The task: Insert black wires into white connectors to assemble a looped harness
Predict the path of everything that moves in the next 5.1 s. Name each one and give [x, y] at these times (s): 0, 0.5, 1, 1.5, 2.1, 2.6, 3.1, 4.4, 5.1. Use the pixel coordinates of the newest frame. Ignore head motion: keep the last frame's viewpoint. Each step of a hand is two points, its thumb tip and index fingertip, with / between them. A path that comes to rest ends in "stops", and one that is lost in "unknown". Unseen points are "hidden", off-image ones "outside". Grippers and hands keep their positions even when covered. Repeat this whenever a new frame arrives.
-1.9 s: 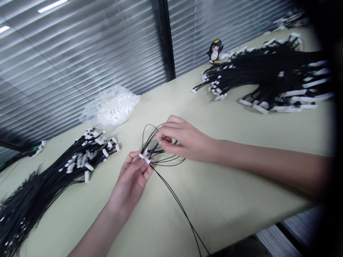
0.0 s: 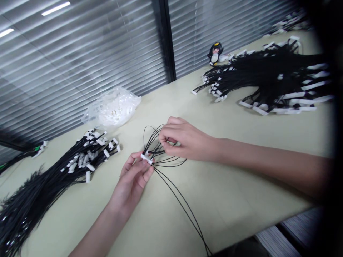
black wire harness with white connectors: [154, 151] [154, 151] [154, 154] [154, 156] [155, 157] [155, 157] [155, 153] [157, 144] [157, 145]
left hand: [147, 161]/[144, 154] [147, 162]/[144, 155] [149, 163]/[145, 157] [150, 164]/[145, 159] [151, 165]/[145, 162] [152, 165]/[145, 162] [148, 161]/[146, 156] [145, 160]/[141, 154] [145, 160]/[142, 155]
right hand: [166, 146]/[167, 146] [164, 147]/[165, 147] [159, 158]/[159, 156] [158, 161]/[157, 158] [159, 161]/[159, 158] [159, 163]/[159, 160] [161, 160]/[162, 156] [165, 179]/[163, 170] [163, 171]/[161, 164]

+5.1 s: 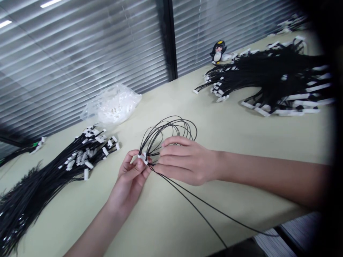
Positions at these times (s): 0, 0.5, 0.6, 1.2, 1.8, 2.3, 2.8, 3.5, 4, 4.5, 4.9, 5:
black wire harness with white connectors: [156, 145] [156, 146] [154, 146] [160, 145] [155, 149] [152, 149] [152, 150] [151, 151] [154, 155] [152, 152] [152, 146] [154, 146]
left hand: [144, 160]/[141, 154] [143, 160]/[141, 153] [143, 160]/[141, 153] [144, 160]/[140, 155] [144, 160]/[141, 153] [144, 160]/[141, 154] [145, 160]/[142, 154] [146, 161]/[143, 155] [150, 163]/[146, 158] [148, 163]/[145, 157] [143, 160]/[139, 156] [144, 161]/[140, 157]
right hand: [162, 171]/[160, 164] [164, 179]/[159, 173] [161, 166]/[156, 163] [191, 99]/[188, 97] [163, 145]/[158, 144] [161, 149]/[160, 148] [161, 151]/[158, 149] [160, 150]/[157, 150] [156, 160]/[156, 160] [159, 157]/[154, 157] [163, 157]/[160, 156] [164, 138]/[161, 140]

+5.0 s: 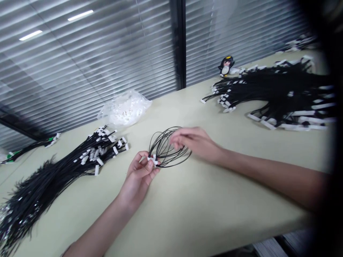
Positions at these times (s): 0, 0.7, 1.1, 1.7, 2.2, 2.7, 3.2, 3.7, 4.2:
right hand: [175, 141]/[171, 144] [211, 95]/[204, 94] [175, 159]/[157, 153] [173, 154]/[168, 150] [172, 155]/[167, 152] [173, 151]/[169, 148] [174, 153]/[168, 150] [172, 157]/[167, 153] [171, 161]/[167, 155]

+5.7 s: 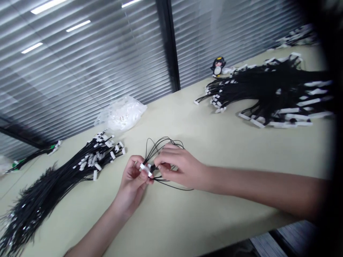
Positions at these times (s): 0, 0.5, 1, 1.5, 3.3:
black wire harness with white connectors: [155, 161] [154, 147] [149, 156] [153, 157] hidden
left hand: [148, 169]/[144, 164] [142, 163]/[140, 158] [130, 161]/[139, 161] [136, 163]/[142, 161] [167, 186]/[171, 183]
right hand: [161, 168]/[161, 168] [158, 170]/[151, 164] [153, 180]/[137, 162] [156, 171]/[144, 159] unknown

